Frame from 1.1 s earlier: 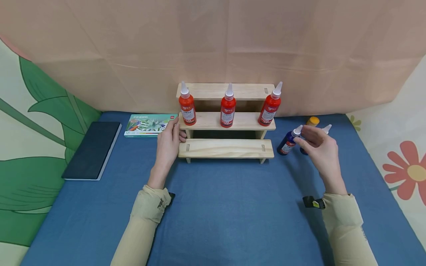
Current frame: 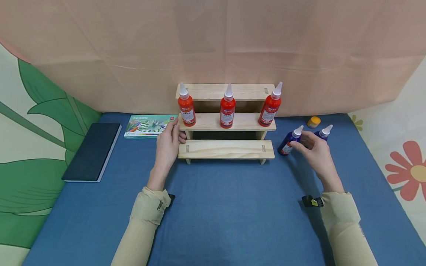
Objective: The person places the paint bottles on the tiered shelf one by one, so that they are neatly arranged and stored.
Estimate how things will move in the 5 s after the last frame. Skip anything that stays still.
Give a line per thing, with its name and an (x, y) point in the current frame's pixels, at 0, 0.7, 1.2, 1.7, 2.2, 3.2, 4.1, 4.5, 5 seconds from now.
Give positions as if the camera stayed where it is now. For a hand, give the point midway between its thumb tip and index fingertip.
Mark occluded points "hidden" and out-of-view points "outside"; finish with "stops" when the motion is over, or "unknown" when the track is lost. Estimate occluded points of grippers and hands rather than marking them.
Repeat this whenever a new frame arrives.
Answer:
blue paint bottle with white nozzle: (289, 143) (289, 143) (292, 140) (291, 140) (288, 138) (269, 140) stops
right hand: (290, 136) (291, 136) (294, 133) (294, 132) (290, 130) (269, 133) (273, 132) (278, 130) (290, 127)

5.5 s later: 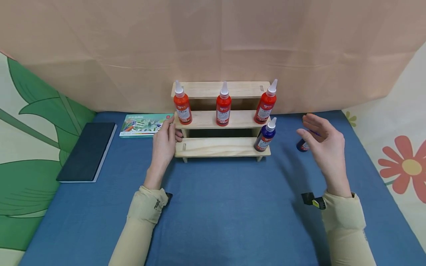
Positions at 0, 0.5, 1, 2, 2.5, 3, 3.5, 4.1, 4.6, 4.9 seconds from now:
blue paint bottle with white nozzle: (308, 140) (308, 140) (308, 140) (308, 140) (309, 139) (309, 139) (309, 139) (308, 138) (304, 142) (298, 145)
right hand: (299, 122) (312, 119) (324, 119) (322, 126) (314, 129) (310, 130) (311, 131) (309, 130) (307, 134) (301, 136)

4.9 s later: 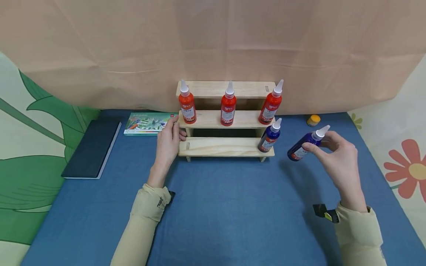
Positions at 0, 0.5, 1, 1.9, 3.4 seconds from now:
blue paint bottle with white nozzle: (304, 146) (295, 150) (277, 154) (248, 147) (230, 139)
right hand: (306, 138) (296, 142) (277, 149) (244, 142) (225, 133)

